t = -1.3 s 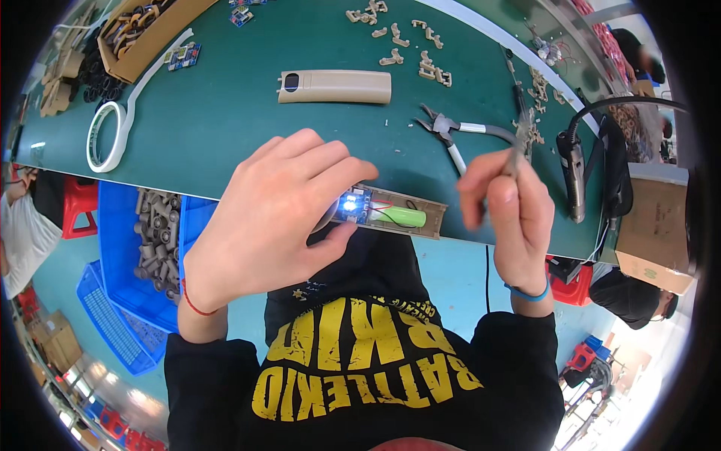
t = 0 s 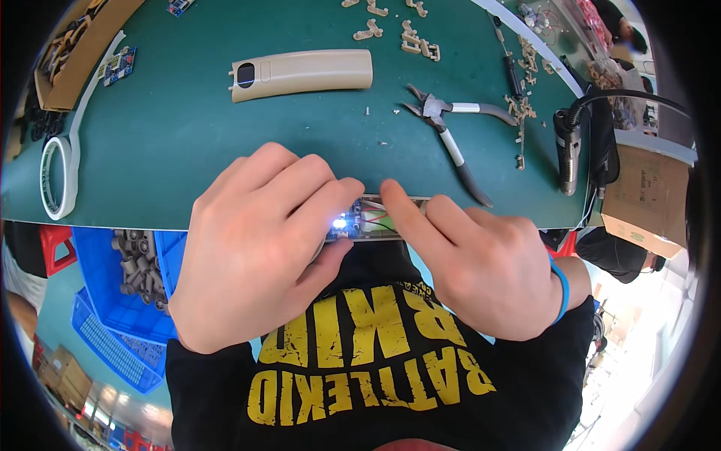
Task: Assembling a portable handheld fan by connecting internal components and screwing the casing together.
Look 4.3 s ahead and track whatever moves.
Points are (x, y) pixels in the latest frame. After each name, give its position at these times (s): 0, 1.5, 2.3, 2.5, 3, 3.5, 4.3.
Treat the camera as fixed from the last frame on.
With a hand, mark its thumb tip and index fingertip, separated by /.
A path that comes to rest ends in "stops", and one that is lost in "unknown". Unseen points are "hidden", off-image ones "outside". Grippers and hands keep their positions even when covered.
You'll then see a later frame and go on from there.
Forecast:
beige handheld fan body: (351, 219) (343, 212) (348, 204) (343, 201) (343, 203) (345, 202) hidden
beige handle cover: (302, 73) (302, 73) (302, 73) (302, 73) (297, 73) (477, 90) (446, 154)
metal tweezers: hidden hidden (486, 39) (504, 56) stops
left hand: (321, 242)/(351, 194) (321, 234)/(355, 183) (327, 224)/(349, 184) (321, 223)/(343, 182) (332, 228)/(345, 186) (330, 223)/(344, 181) unknown
right hand: (440, 237)/(398, 195) (420, 216)/(417, 205) (469, 52)/(469, 25) (446, 117)/(446, 85) (329, 88)/(311, 38) (483, 67)/(425, 78) (437, 148)/(429, 154)

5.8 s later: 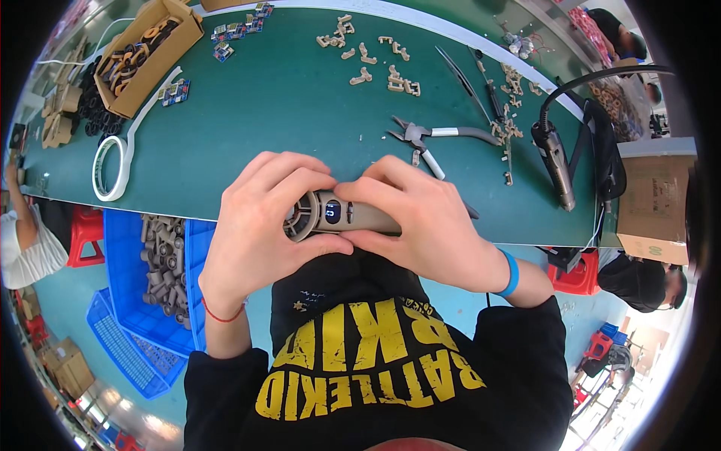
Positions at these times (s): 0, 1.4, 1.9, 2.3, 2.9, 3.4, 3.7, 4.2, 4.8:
beige handheld fan body: (312, 214) (374, 163) (251, 108) (259, 108) (272, 115) (282, 113) (279, 111) (316, 113) (311, 112)
beige handle cover: (366, 216) (397, 230) (268, 156) (271, 155) (276, 162) (282, 162) (281, 159) (316, 172) (334, 184)
small beige button cap: hidden hidden hidden hidden hidden hidden (398, 154) (368, 149) (347, 157)
left hand: (340, 247)/(327, 185) (376, 228)/(302, 115) (253, 135)/(284, 130) (265, 134)/(294, 133) (279, 139)/(304, 141) (288, 140)/(307, 137) (287, 140)/(308, 136) (363, 164)/(350, 138) (358, 192)/(347, 125)
right hand: (360, 238)/(347, 196) (395, 234)/(377, 225) (403, 187)/(396, 174) (417, 167)/(415, 151) (428, 175)/(421, 166) (431, 173)/(423, 167) (407, 161)/(408, 150) (387, 147)/(361, 139) (375, 167)/(365, 147)

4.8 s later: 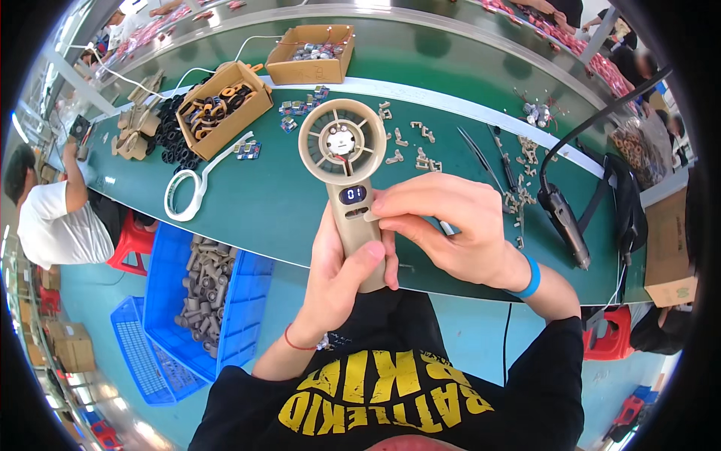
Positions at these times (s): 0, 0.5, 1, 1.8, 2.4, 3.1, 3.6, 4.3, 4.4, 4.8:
beige handheld fan body: (350, 183) (353, 182) (360, 192) (357, 201) (366, 211) (370, 216) (364, 210) (354, 202) stops
beige handle cover: (360, 233) (371, 238) (375, 246) (358, 246) (358, 256) (360, 256) (359, 251) stops
small beige button cap: (371, 215) (377, 216) (376, 228) (368, 238) (373, 248) hidden hidden hidden hidden hidden
left hand: (377, 241)/(376, 194) (395, 251)/(381, 194) (395, 253)/(384, 200) (377, 241)/(371, 216) (381, 252)/(370, 224) (376, 254)/(373, 212) (370, 254)/(378, 209) (350, 227)/(372, 202) stops
right hand: (391, 225)/(381, 209) (399, 222)/(390, 210) (397, 231)/(388, 216) (397, 245)/(384, 235) (398, 260)/(390, 242) (391, 259)/(394, 237) (387, 259)/(385, 230) (384, 247)/(384, 228) stops

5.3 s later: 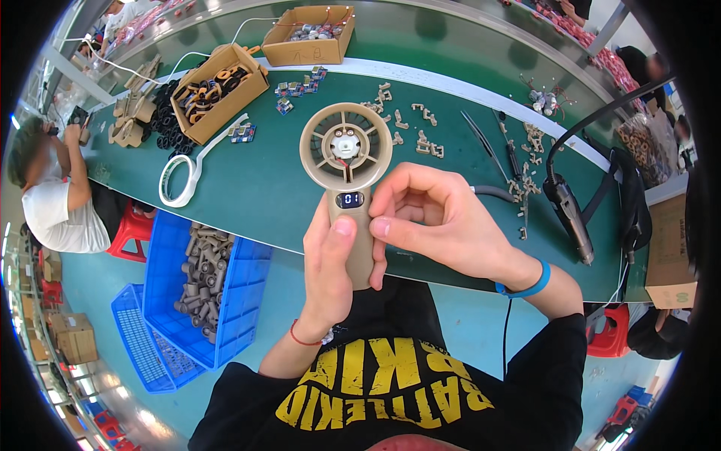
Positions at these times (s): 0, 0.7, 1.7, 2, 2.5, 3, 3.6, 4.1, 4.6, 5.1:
beige handheld fan body: (348, 187) (368, 189) (367, 188) (354, 192) (293, 231) (312, 261) (297, 276) (313, 305) (342, 284) (347, 239)
beige handle cover: (359, 239) (378, 239) (372, 232) (364, 235) (337, 257) (362, 291) (351, 303) (359, 319) (386, 293) (391, 248)
left hand: (342, 212)/(369, 188) (367, 219)/(381, 193) (383, 232)/(377, 185) (373, 235)/(371, 190) (345, 267)/(338, 219) (369, 303)/(364, 247) (358, 330)/(353, 264) (360, 339)/(356, 287) (328, 282)/(294, 232) (350, 257)/(319, 200)
right hand: (379, 232)/(378, 216) (385, 225)/(371, 192) (381, 221)/(373, 194) (380, 222)/(363, 194) (515, 300)/(528, 266) (487, 320)/(502, 285) (430, 309)/(437, 274) (375, 340)/(369, 295) (390, 308)/(384, 287) (396, 276)/(393, 230)

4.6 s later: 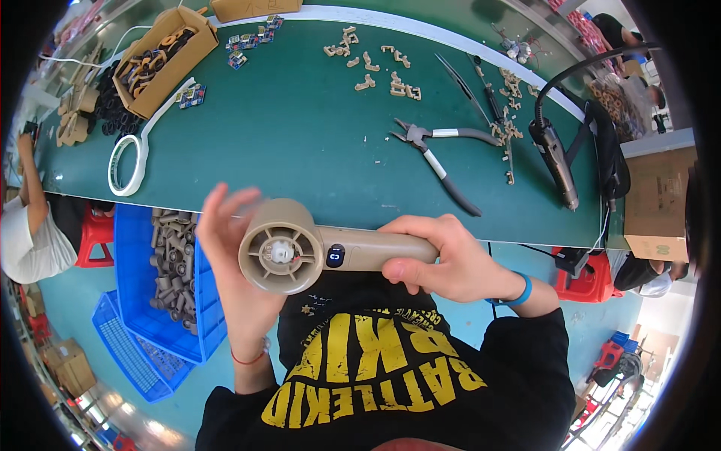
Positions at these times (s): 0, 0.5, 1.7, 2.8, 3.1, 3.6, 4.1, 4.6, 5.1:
beige handheld fan body: (324, 250) (324, 196) (327, 186) (324, 193) (330, 191) (330, 188) (347, 192) (337, 182) (338, 184)
beige handle cover: (377, 254) (377, 202) (323, 106) stops
black electric screwdriver: (554, 162) (554, 162) (554, 162) (554, 100) (437, 44) (422, 37) (425, 16) (448, 32) (401, 46)
left hand: (308, 251)/(260, 197) (328, 218)/(285, 156) (325, 210)/(294, 144) (309, 201)/(321, 175) (314, 201)/(325, 176) (326, 199)/(328, 161) (340, 185)/(338, 173) (334, 191)/(332, 154) (333, 199)/(329, 153)
right hand: (384, 271)/(371, 248) (385, 233)/(375, 181) (370, 125)/(361, 92) (578, 97)/(565, 34) (405, 68)/(399, 4) (447, 59)/outside (457, 56)/outside (422, 73)/outside (397, 153)/(333, 36)

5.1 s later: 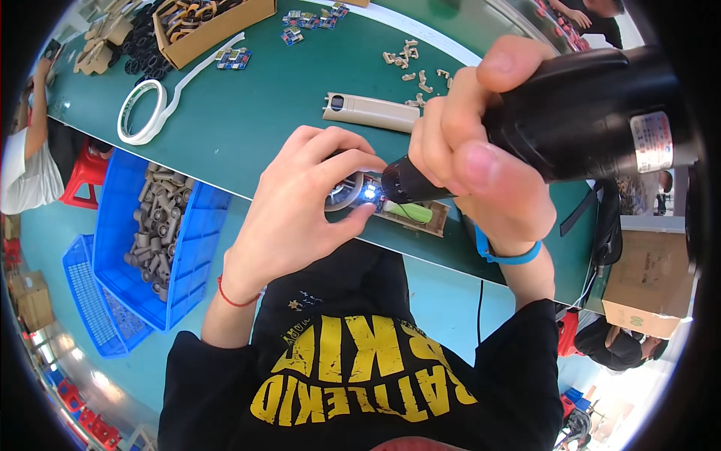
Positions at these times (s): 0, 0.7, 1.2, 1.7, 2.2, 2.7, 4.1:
beige handheld fan body: (371, 195) (374, 195) (372, 194) (371, 193) (369, 193) (377, 195) (355, 185)
beige handle cover: (372, 113) (372, 113) (372, 113) (372, 113) (372, 113) (372, 113) (408, 202)
black electric screwdriver: (546, 126) (539, 141) (535, 131) (530, 117) (527, 112) (622, 173) (564, 247)
right hand: (481, 200)/(500, 86) (480, 194)/(505, 99) (452, 195)/(470, 110) (432, 151)/(458, 95) (435, 121)/(462, 92) (609, 153)/(612, 125) (403, 219)/(405, 173)

